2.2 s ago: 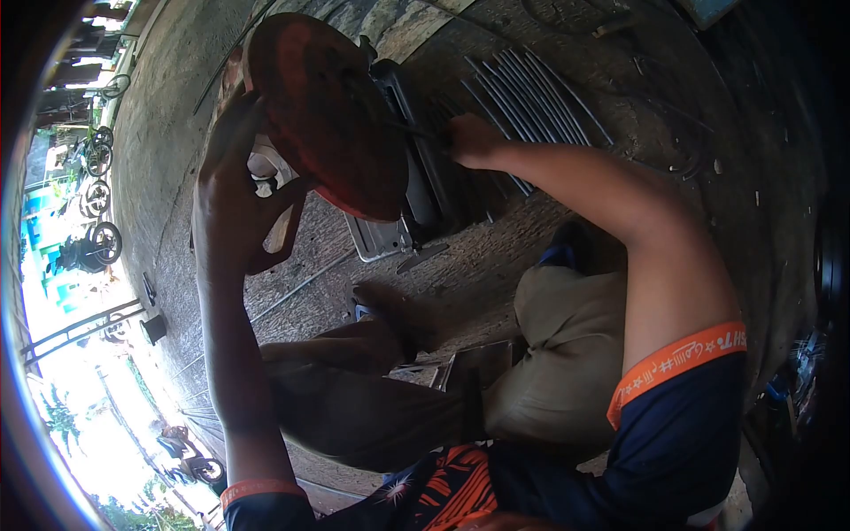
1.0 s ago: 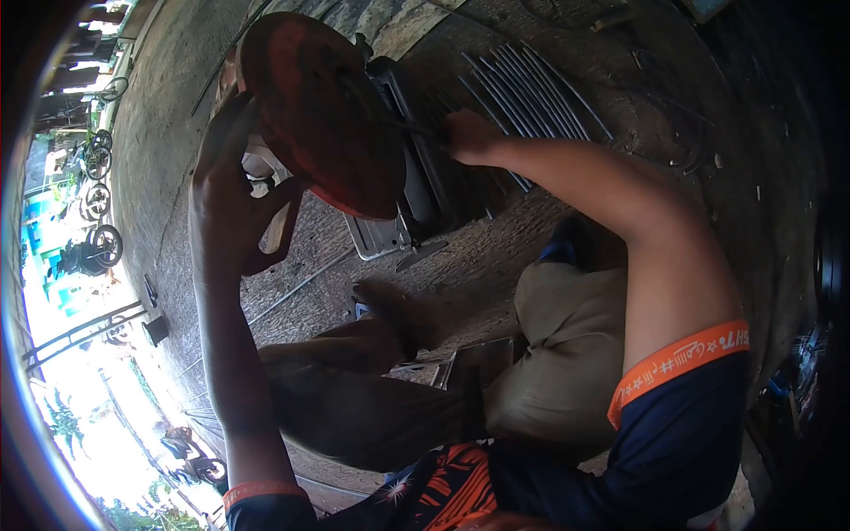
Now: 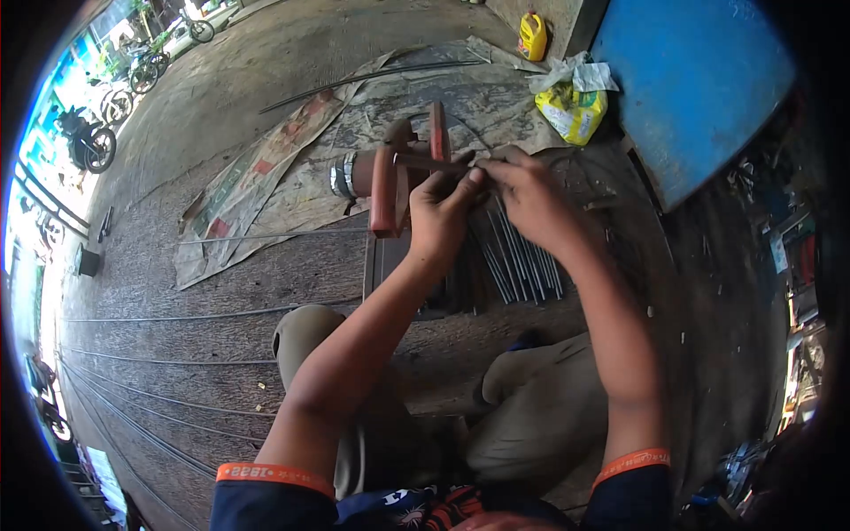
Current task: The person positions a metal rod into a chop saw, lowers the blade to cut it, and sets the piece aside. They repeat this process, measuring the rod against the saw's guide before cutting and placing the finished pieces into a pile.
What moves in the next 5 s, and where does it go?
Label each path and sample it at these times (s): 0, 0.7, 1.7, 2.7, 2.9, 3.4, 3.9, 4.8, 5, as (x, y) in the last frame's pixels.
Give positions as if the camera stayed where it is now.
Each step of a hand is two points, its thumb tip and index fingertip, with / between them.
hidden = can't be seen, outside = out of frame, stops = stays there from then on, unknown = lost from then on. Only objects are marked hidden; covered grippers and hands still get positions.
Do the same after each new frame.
short metal rod: (465, 167) (406, 143) (409, 139) (526, 271) (515, 263) (524, 266) (515, 259) hidden hidden
left hand: (471, 175)/(475, 165) (346, 146)/(365, 140) (357, 143)/(385, 132) (459, 177)/(460, 169) (484, 181)/(486, 172) (526, 254)/(519, 256) (537, 254)/(538, 239) (400, 158)/(395, 141) (398, 163)/(397, 157)
right hand: (497, 178)/(484, 161) (436, 143)/(428, 141) (454, 140)/(434, 145) (537, 273)/(534, 267) (526, 257)/(521, 253) (534, 267)/(527, 259) (522, 243)/(514, 244) (433, 313)/(446, 310) (409, 315)/(418, 309)

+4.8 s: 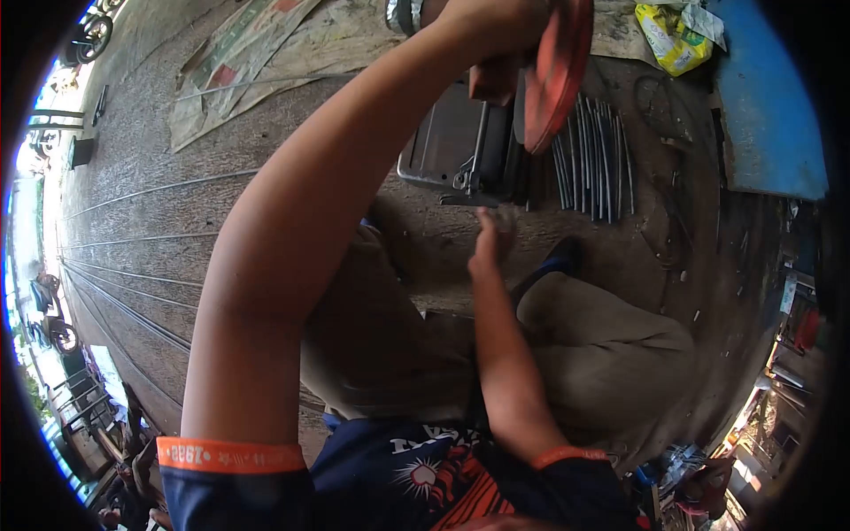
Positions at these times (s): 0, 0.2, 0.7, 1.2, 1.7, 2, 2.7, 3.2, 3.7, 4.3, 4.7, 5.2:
left hand: outside outside (556, 12)/(536, 5) (534, 30)/(538, 4) (538, 33)/(538, 6) (540, 33)/(539, 5) (540, 33)/(537, 8) (540, 29)/(539, 4) (543, 28)/(539, 5) (546, 30)/(538, 8) (543, 32)/(539, 5) (402, 74)/(390, 67)
right hand: (491, 204)/(504, 203) (456, 198)/(468, 191) (461, 203)/(475, 202) (468, 201)/(470, 197) (491, 209)/(486, 210) (495, 214)/(482, 210) (498, 216)/(480, 212) (493, 216)/(481, 217) (493, 213)/(480, 213) (493, 216)/(479, 209) (488, 202)/(456, 207) (489, 214)/(480, 210)

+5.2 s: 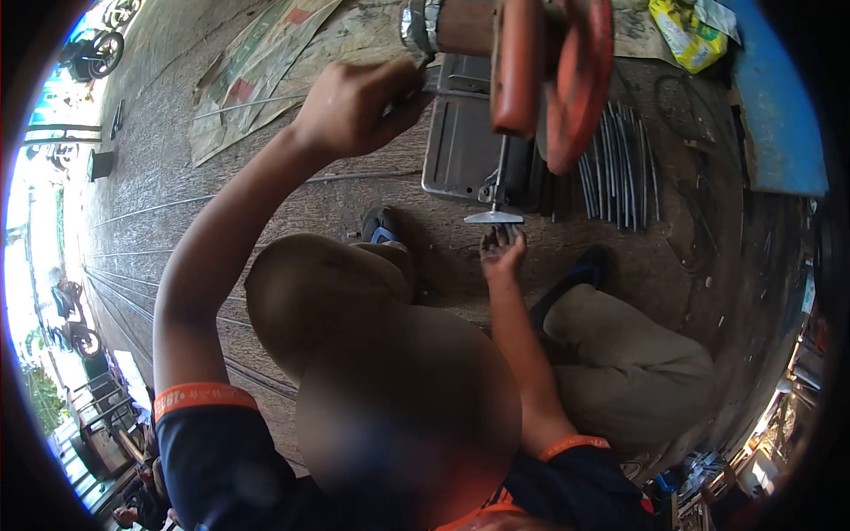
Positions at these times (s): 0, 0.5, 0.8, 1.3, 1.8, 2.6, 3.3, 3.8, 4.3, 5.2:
red chop saw: (521, 82) (521, 82) (521, 82) (521, 82) (521, 82) (521, 82) (521, 82) (521, 82) (521, 82) (581, 81)
long metal rod: (305, 96) (343, 88) (359, 92) (381, 100) (397, 89) (434, 84) (536, 107) (540, 106) (556, 108) (554, 105)
left hand: (422, 95)/(408, 88) (350, 95)/(351, 83) (359, 99)/(369, 90) (340, 113)/(354, 101) (369, 97)/(381, 84) (392, 93)/(408, 84) (408, 73)/(410, 67) (360, 130)/(358, 125) (460, 161)/(452, 163) (541, 88)/(520, 46)
right hand: (515, 227)/(506, 223) (414, 172)/(413, 174) (401, 118)/(406, 116) (407, 107)/(410, 106) (411, 100)/(419, 99) (411, 103)/(428, 93) (600, 195)/(588, 198) (589, 126)/(584, 118) (594, 131)/(591, 126) (580, 122)/(575, 115)

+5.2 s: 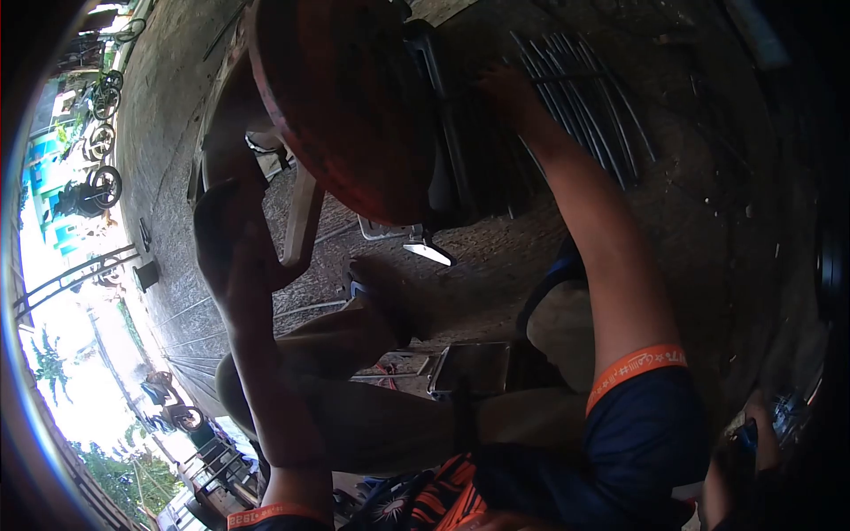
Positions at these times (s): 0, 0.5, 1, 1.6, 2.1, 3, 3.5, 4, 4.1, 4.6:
left hand: (245, 226)/(226, 184) (247, 232)/(228, 182) (251, 232)/(229, 184) (265, 235)/(242, 195) stops

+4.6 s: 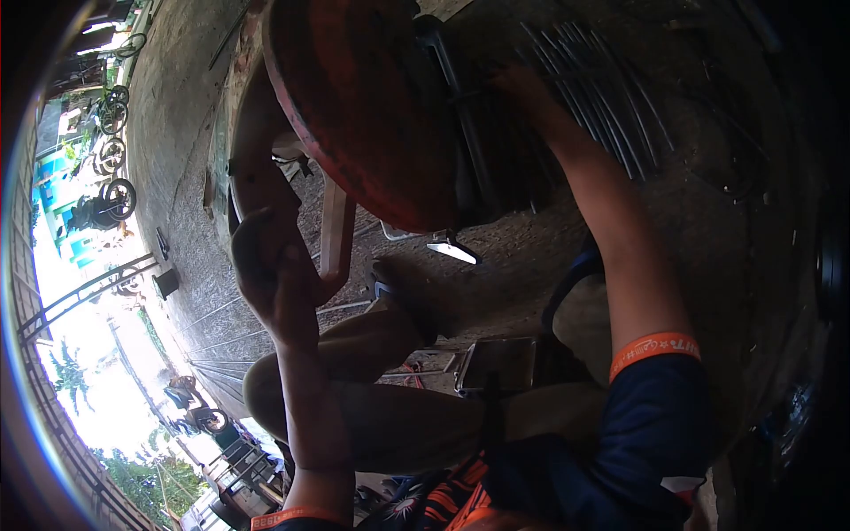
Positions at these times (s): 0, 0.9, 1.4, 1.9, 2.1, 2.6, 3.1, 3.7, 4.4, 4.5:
red chop saw: (349, 130) (354, 137) (336, 188) (312, 211) (313, 208) (297, 223) (287, 233) (286, 240) (295, 236) (297, 232)
long metal rod: (449, 101) (437, 84) stops
metal vise T-handle: (453, 251) (453, 251) (446, 270) (449, 266) (448, 266) (441, 271) (438, 264) (430, 274) stops
left hand: (290, 249)/(261, 212) (302, 259)/(277, 214) (299, 257)/(284, 212) (299, 261)/(283, 215) (301, 254)/(283, 212) (303, 255)/(280, 217) (306, 259)/(275, 219) (304, 261)/(269, 222) (306, 261)/(278, 216) (305, 260)/(281, 213)
right hand: (496, 89)/(489, 86) (500, 96)/(494, 81) (465, 255)/(473, 250) (458, 247)/(456, 243) (458, 244)/(457, 241) (460, 243)/(467, 235) (463, 237)/(459, 237) (456, 244)/(475, 235) (434, 247)/(455, 246) (437, 245)/(456, 244)

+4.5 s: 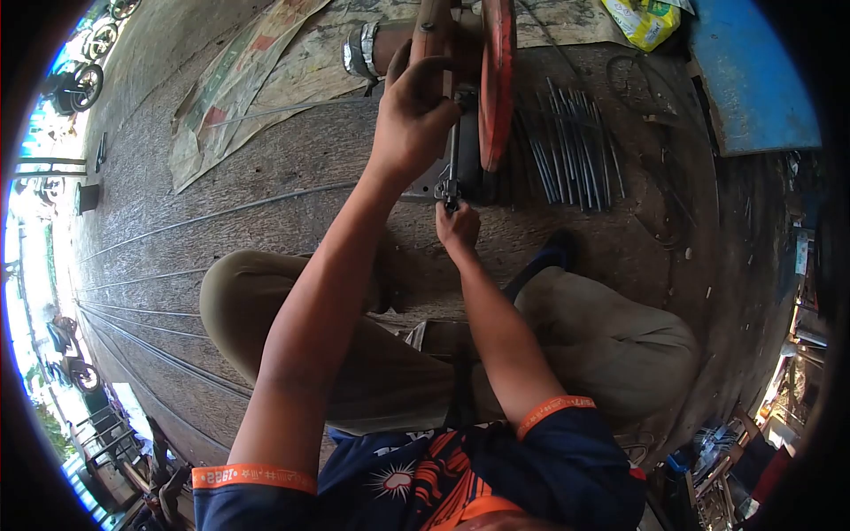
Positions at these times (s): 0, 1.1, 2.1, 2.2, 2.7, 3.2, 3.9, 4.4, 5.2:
red chop saw: (457, 88) (488, 89) (520, 90) (518, 91) (516, 91) (468, 87) (452, 74) (457, 62) (466, 64)
metal vise T-handle: (450, 206) (468, 204) (469, 209) (468, 210) (465, 208) (458, 210) stops
left hand: (445, 110)/(450, 70) (455, 109)/(459, 71) (450, 110)/(451, 68) (449, 112)/(450, 69) (448, 109)/(451, 69) (453, 98)/(451, 46) (466, 7)/(451, 23) outside/(460, 1) (464, 13)/(460, 22)
right hand: (441, 203)/(452, 210) (453, 203)/(456, 208) (453, 202)/(456, 207) (454, 203)/(456, 208) (455, 201)/(453, 207) (451, 209)/(449, 212) (477, 26)/outside outside (477, 18)/outside

